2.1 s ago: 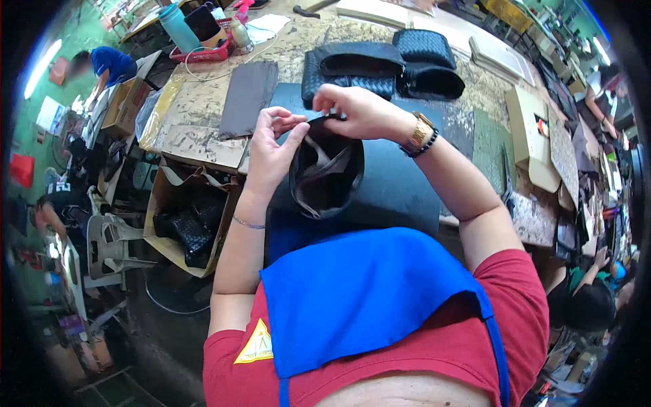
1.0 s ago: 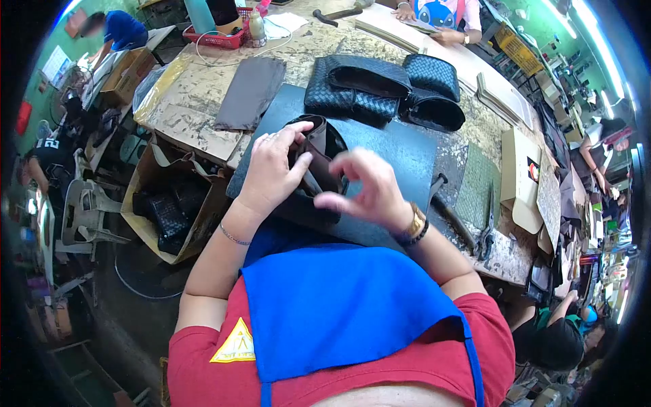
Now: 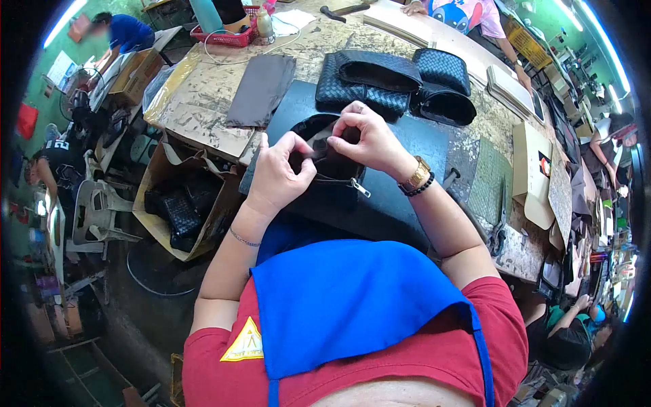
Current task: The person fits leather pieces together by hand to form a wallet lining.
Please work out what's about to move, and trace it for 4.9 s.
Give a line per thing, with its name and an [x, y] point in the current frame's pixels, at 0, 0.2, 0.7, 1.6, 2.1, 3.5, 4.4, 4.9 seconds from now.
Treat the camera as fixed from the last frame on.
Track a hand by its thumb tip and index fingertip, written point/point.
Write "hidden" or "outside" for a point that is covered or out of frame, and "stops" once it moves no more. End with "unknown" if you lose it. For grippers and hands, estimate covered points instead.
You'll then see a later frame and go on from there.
black zippered leather pouch with brown lining: [325, 165] [325, 165] [326, 163] [327, 162] [325, 161] [322, 165] [323, 161] [314, 155]
left hand: [309, 158]/[306, 152] [313, 158]/[308, 144] [312, 152]/[305, 146] [304, 138]/[298, 135] [298, 136]/[295, 134] [299, 129]/[291, 132] [304, 128]/[302, 129] [326, 114]/[326, 105]
right hand: [332, 140]/[341, 134] [329, 146]/[338, 137] [327, 133]/[328, 115] [325, 128]/[328, 124] [317, 129]/[325, 124] [314, 131]/[326, 126] [328, 127]/[337, 126] [346, 130]/[354, 129]

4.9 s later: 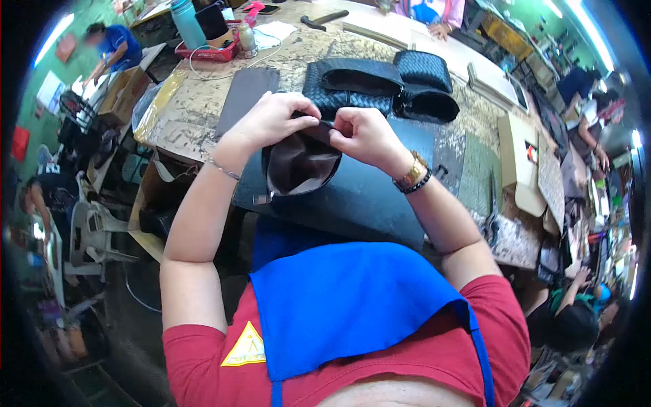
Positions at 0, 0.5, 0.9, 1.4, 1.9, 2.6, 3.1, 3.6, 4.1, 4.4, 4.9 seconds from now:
black zippered leather pouch with brown lining: [302, 163] [318, 162] [320, 165] [322, 163] [320, 156] [300, 151] [296, 156] [298, 157] stops
left hand: [311, 122]/[310, 114] [311, 134]/[306, 121] [322, 138]/[316, 127] [323, 130]/[317, 129] [318, 126]/[313, 124] [291, 132]/[295, 129] [298, 135]/[295, 138] [302, 141]/[293, 141] [301, 134]/[294, 136] [303, 131]/[295, 128] [304, 136]/[295, 136]
right hand: [331, 136]/[339, 135] [329, 134]/[330, 120] [331, 133]/[331, 124] [336, 129]/[335, 120] [338, 126]/[337, 121] [335, 140]/[337, 142] [340, 140]/[342, 143] [338, 143]/[341, 146] [337, 141]/[337, 144] [338, 143]/[339, 145] [337, 140]/[336, 139]

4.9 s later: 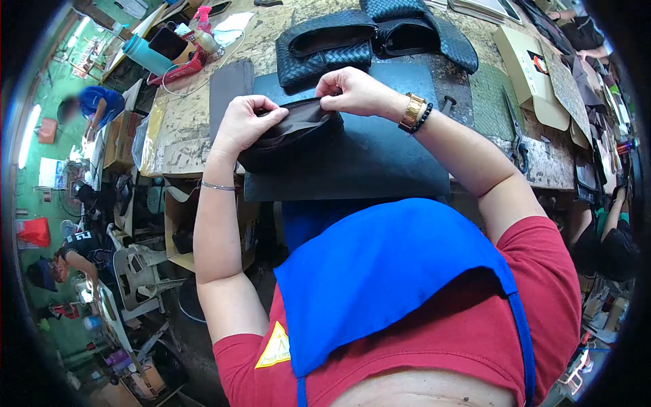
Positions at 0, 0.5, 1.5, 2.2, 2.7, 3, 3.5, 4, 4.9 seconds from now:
black zippered leather pouch with brown lining: [292, 135] [290, 135] [299, 148] [302, 151] [307, 154] [308, 153] [313, 154] stops
left hand: [285, 112]/[278, 116] [284, 112]/[277, 116] [275, 126]/[273, 126] [283, 128]/[279, 129] [289, 130]/[285, 131] [279, 131]/[275, 131] [280, 132]/[277, 130] [285, 131]/[281, 130] [275, 143]/[278, 123]
right hand: [320, 104]/[321, 103] [310, 103]/[316, 104] [319, 127]/[325, 130] [313, 124]/[317, 125] [311, 125]/[313, 124] [310, 127]/[313, 127] [306, 129]/[307, 126] stops

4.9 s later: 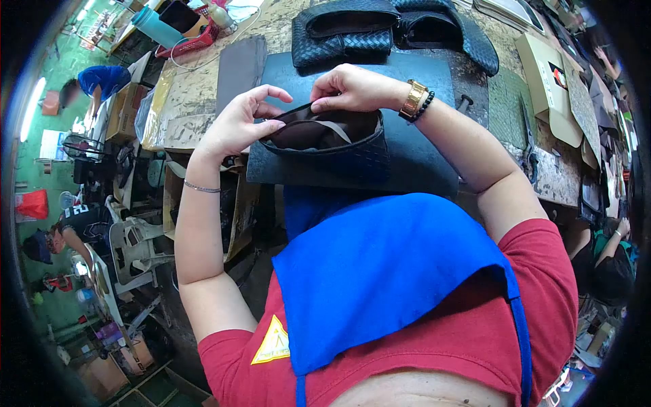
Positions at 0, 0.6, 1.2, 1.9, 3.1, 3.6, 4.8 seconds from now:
black zippered leather pouch with brown lining: [325, 140] [329, 127] [334, 128] [336, 125] [334, 130] [325, 123] [324, 135]
left hand: [285, 125]/[289, 104] [287, 94]/[288, 95] [287, 94]/[292, 91] [287, 106]/[281, 109] [288, 110]/[273, 95] [274, 108]/[270, 99] [311, 101]/[314, 110]
right hand: [315, 111]/[316, 109] [303, 104]/[303, 91] [312, 109]/[312, 101] [322, 94]/[319, 90] [304, 103]/[307, 99] [353, 95]/[354, 95] [350, 99]/[348, 91]

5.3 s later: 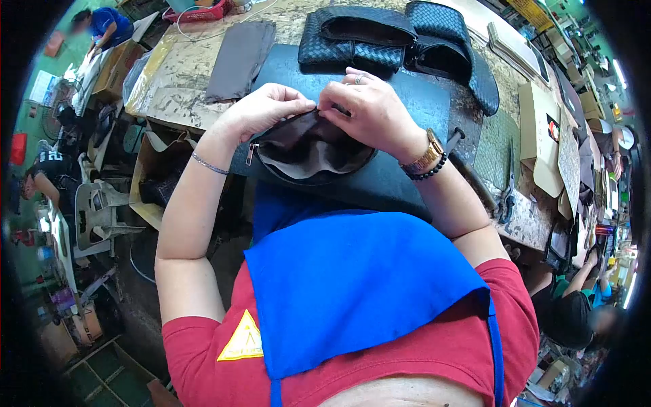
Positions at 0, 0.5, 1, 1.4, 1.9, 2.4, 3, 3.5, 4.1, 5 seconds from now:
black zippered leather pouch with brown lining: [313, 144] [316, 147] [314, 146] [324, 141] [324, 133] [325, 137] [326, 140] [328, 143] [331, 145] [331, 136]
left hand: [312, 104]/[310, 116] [315, 105]/[312, 116] [303, 93]/[297, 95] [305, 120]/[300, 114] [297, 112]/[293, 114] [298, 114]/[293, 118] [301, 116]/[295, 118] [303, 113]/[296, 115] [306, 115]/[299, 117] [296, 115]/[295, 90]
right hand: [327, 112]/[330, 106] [330, 117]/[330, 110] [334, 127]/[330, 117] [333, 114]/[336, 105] [343, 102]/[335, 91] [339, 109]/[337, 103] [332, 107]/[330, 104] [326, 110]/[327, 107] [319, 117]/[322, 112] [321, 110]/[323, 107]

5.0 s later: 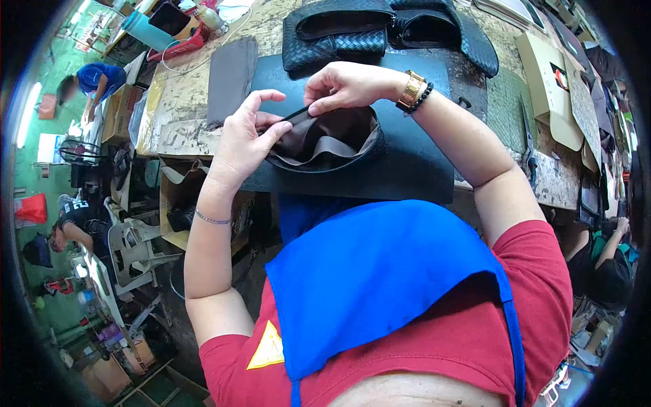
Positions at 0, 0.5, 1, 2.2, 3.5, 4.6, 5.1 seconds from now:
black zippered leather pouch with brown lining: [328, 137] [331, 141] [343, 127] [310, 150] [314, 142] [321, 143] [320, 137]
left hand: [287, 126]/[281, 102] [291, 122]/[285, 93] [245, 91]/[242, 71] [264, 150]/[281, 133] [267, 148]/[251, 113] [283, 150]/[257, 110] [279, 137]/[260, 101]
right hand: [310, 115]/[314, 111] [300, 120]/[305, 112] [388, 114]/[391, 113] [288, 153]/[278, 130] [298, 136]/[305, 129] [295, 128]/[301, 121] [297, 130]/[302, 122]

